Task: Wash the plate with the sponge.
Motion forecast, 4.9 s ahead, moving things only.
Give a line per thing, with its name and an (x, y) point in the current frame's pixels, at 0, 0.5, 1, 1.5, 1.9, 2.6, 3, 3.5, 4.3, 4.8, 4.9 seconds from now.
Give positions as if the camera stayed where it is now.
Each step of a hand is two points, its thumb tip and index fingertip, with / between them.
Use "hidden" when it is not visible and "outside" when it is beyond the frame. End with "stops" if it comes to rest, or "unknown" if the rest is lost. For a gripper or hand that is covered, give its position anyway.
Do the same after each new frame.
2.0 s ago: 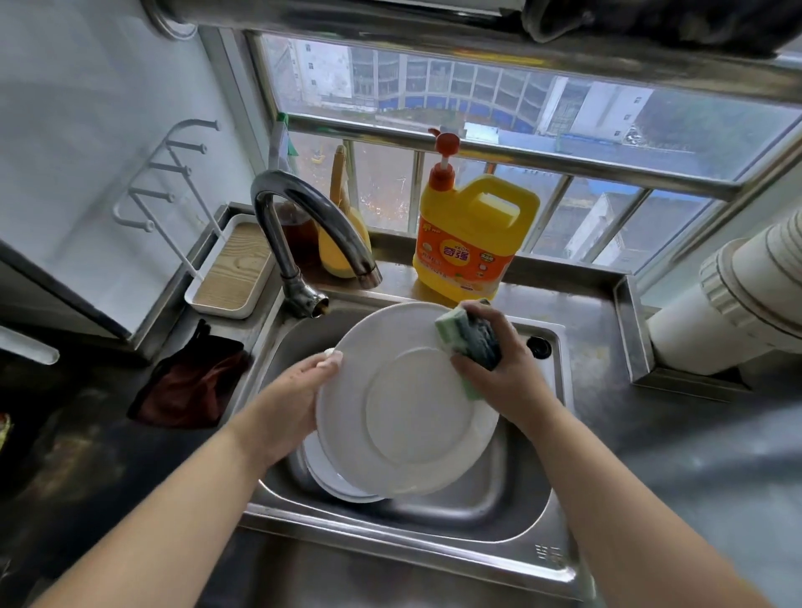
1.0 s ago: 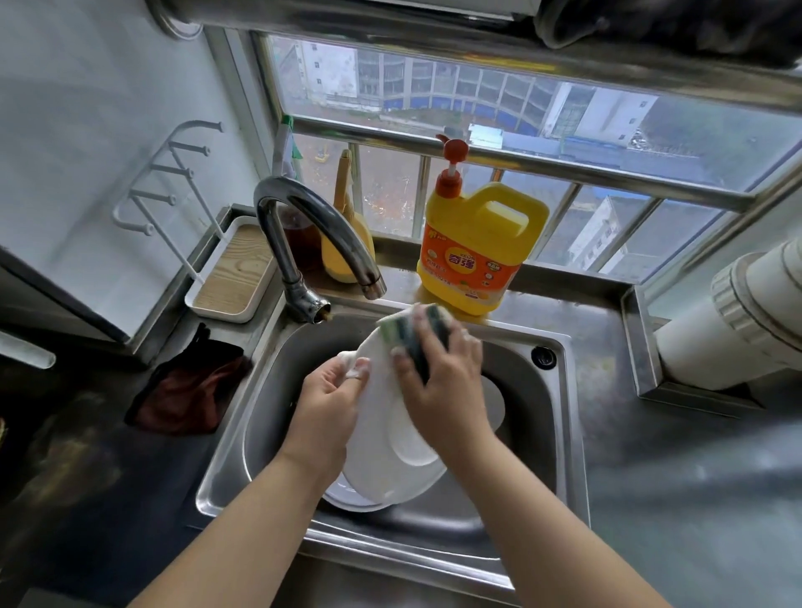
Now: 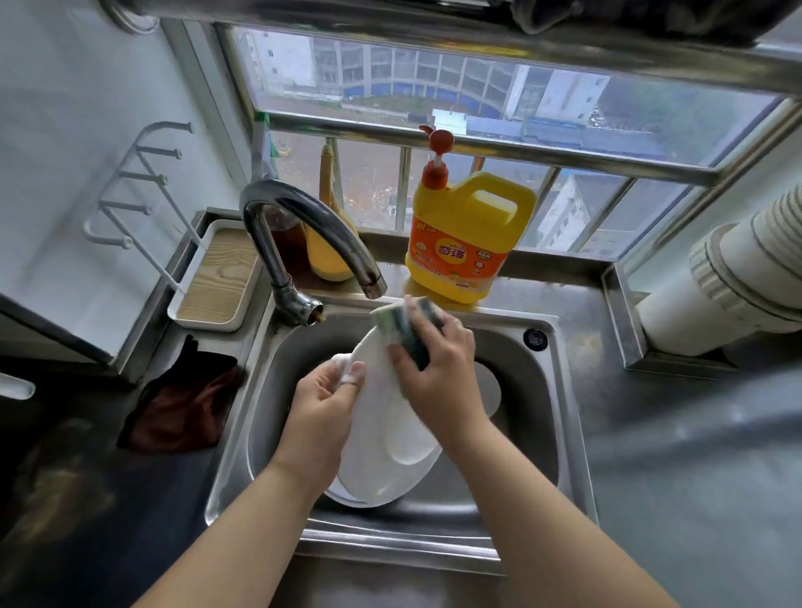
white plate: (391, 411) (386, 379) (401, 397) (386, 418) (388, 414) (388, 372) (372, 370) (375, 385) (388, 388) stops
green sponge: (407, 326) (464, 376) (453, 330) (386, 345) (409, 334) (465, 355) (425, 416) (402, 411) (460, 374) (419, 327) (443, 324)
left hand: (362, 360)/(384, 370) (333, 381)/(334, 384) (374, 345)/(389, 357) (369, 363)/(390, 371) (362, 364)/(380, 375) (328, 350)/(333, 365) (318, 340)/(319, 357) (322, 350)/(323, 365) (336, 358)/(349, 363) (344, 358)/(358, 366) (342, 358)/(358, 367)
right hand: (392, 338)/(412, 292) (451, 367)/(474, 348) (432, 333)/(458, 295) (370, 364)/(388, 312) (391, 344)/(417, 301) (452, 362)/(478, 328) (416, 438)/(417, 395) (398, 439)/(392, 393) (454, 391)/(462, 352) (408, 340)/(420, 300) (436, 330)/(453, 301)

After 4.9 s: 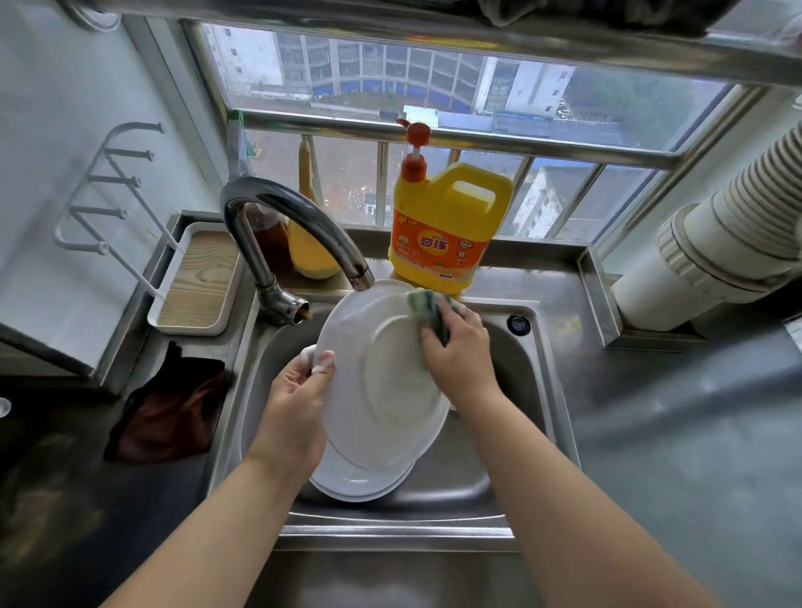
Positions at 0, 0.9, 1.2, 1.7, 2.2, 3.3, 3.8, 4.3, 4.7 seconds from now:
white plate: (381, 375) (384, 369) (395, 382) (387, 385) (384, 364) (343, 389) (350, 380) (368, 396) (358, 413)
green sponge: (430, 313) (469, 362) (469, 333) (441, 327) (422, 357) (438, 444) (470, 401) (451, 380) (462, 389)
left hand: (333, 352)/(349, 359) (330, 375)/(332, 378) (333, 357)/(346, 355) (334, 363)/(353, 357) (347, 348)/(362, 350) (309, 360)/(325, 365) (341, 389)/(340, 399) (355, 403)/(352, 409) (357, 445)/(346, 442)
right hand: (423, 320)/(438, 291) (446, 357)/(471, 338) (451, 345)/(464, 306) (432, 335)/(450, 306) (418, 353)/(434, 324) (433, 447)/(429, 415) (462, 400)/(477, 393) (441, 372)/(445, 390) (418, 426)/(414, 426)

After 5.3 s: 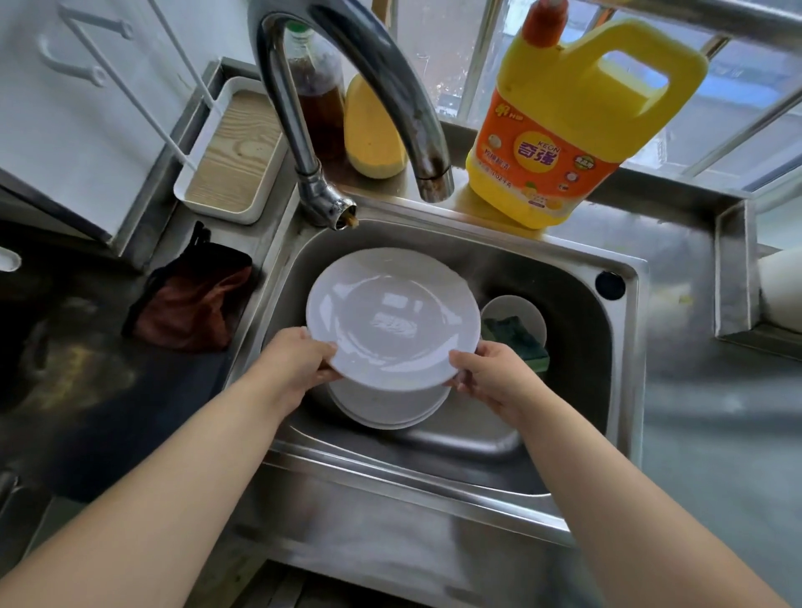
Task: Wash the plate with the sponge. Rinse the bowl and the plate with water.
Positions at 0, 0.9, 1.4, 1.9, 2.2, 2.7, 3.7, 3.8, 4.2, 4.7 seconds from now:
white plate: (392, 318) (403, 348) (393, 351) stops
green sponge: (515, 345) (515, 345) (515, 345) (515, 345) (508, 341) (459, 230) (447, 202) stops
left hand: (333, 350)/(339, 340) (330, 337)/(325, 317) (317, 337)/(321, 328) (332, 326)/(338, 319) (372, 336)/(378, 332) (357, 321)/(365, 318) (356, 217)/(355, 224) (355, 218)/(358, 228) (356, 221)/(354, 230) (377, 288)/(396, 294)
right hand: (450, 356)/(443, 357) (459, 384)/(455, 384) (446, 385)/(442, 385) (466, 368)/(478, 363) (503, 361)/(538, 344) (460, 264)/(486, 235) (432, 333)/(437, 307) (433, 331)/(436, 305) (440, 317)/(435, 303) (438, 277)/(415, 270)

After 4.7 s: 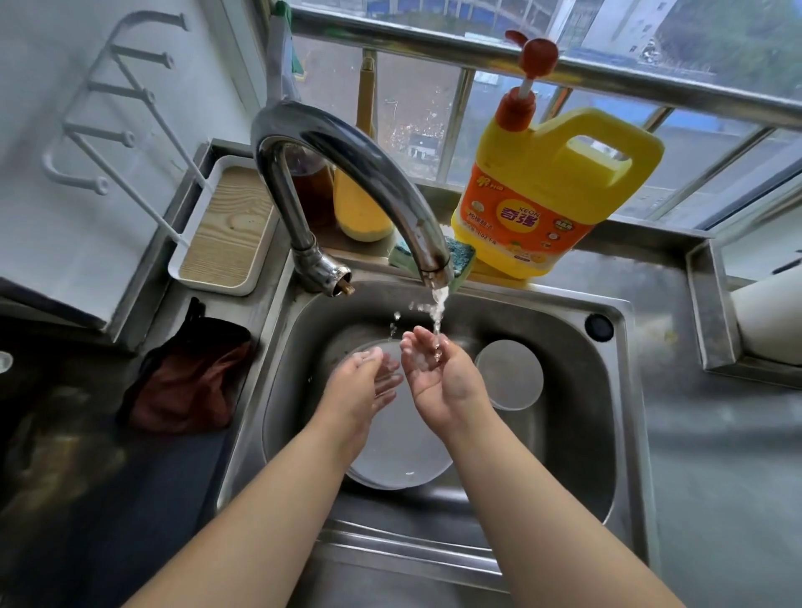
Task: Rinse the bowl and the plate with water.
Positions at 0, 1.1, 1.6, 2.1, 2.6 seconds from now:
left hand: (376, 349)/(395, 354) (474, 340)/(486, 350) (425, 346)/(425, 320) (425, 414)/(431, 389) (453, 372)/(474, 324)
right hand: (435, 335)/(413, 331) (490, 372)/(484, 401) (417, 330)/(398, 333) (427, 340)/(411, 354) (426, 322)/(441, 315)

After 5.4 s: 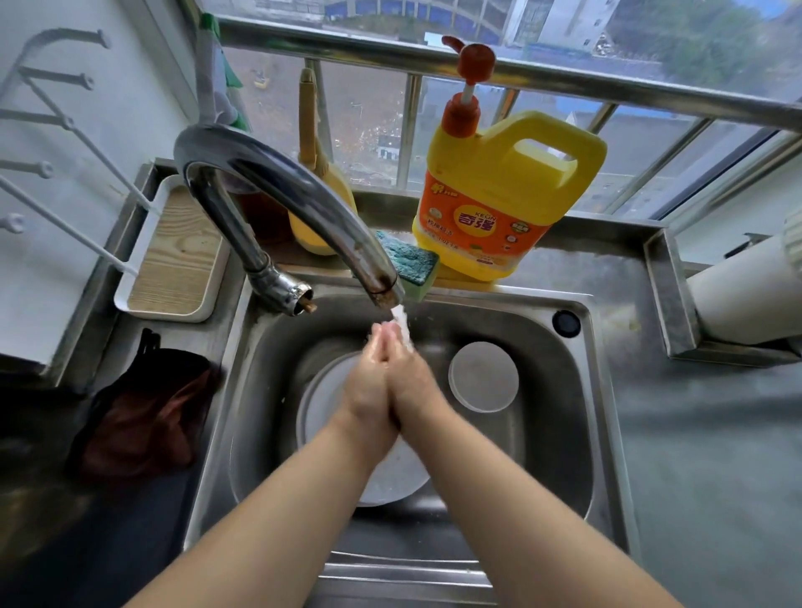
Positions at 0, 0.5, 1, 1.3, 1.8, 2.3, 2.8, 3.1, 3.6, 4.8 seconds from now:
small white bowl: (482, 376) (482, 376) (482, 376) (482, 376) (482, 376) (495, 380) (449, 374) (414, 377) (402, 391) (423, 388)

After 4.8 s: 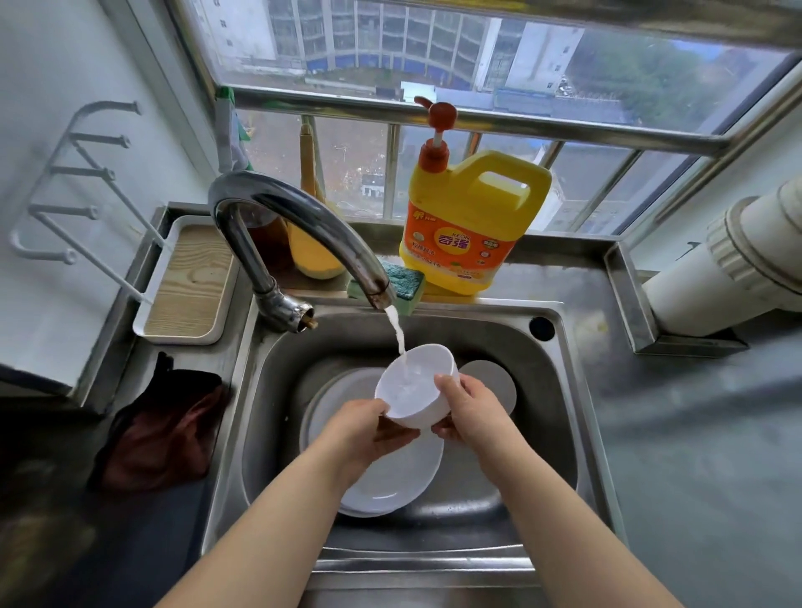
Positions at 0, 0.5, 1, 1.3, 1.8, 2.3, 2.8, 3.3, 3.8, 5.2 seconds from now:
small white bowl: (416, 385) (412, 372) (406, 388) (410, 368) (372, 368) (410, 378) (395, 361) (397, 374) (407, 377) (406, 376)
left hand: (388, 407)/(401, 407) (383, 382)/(384, 348) (406, 390)/(394, 392) (389, 353)/(395, 363) (344, 358)/(349, 349) (376, 370)/(380, 363) (364, 351)/(370, 348) (372, 367)/(386, 365) (387, 375)/(388, 360) (390, 391)/(393, 365)
right hand: (434, 373)/(434, 378) (431, 396)/(422, 374) (434, 351)/(420, 392) (422, 336)/(416, 354) (406, 342)/(385, 359) (444, 350)/(420, 362) (433, 352)/(410, 351) (405, 375)/(397, 368) (413, 419)/(413, 415) (398, 412)/(395, 412)

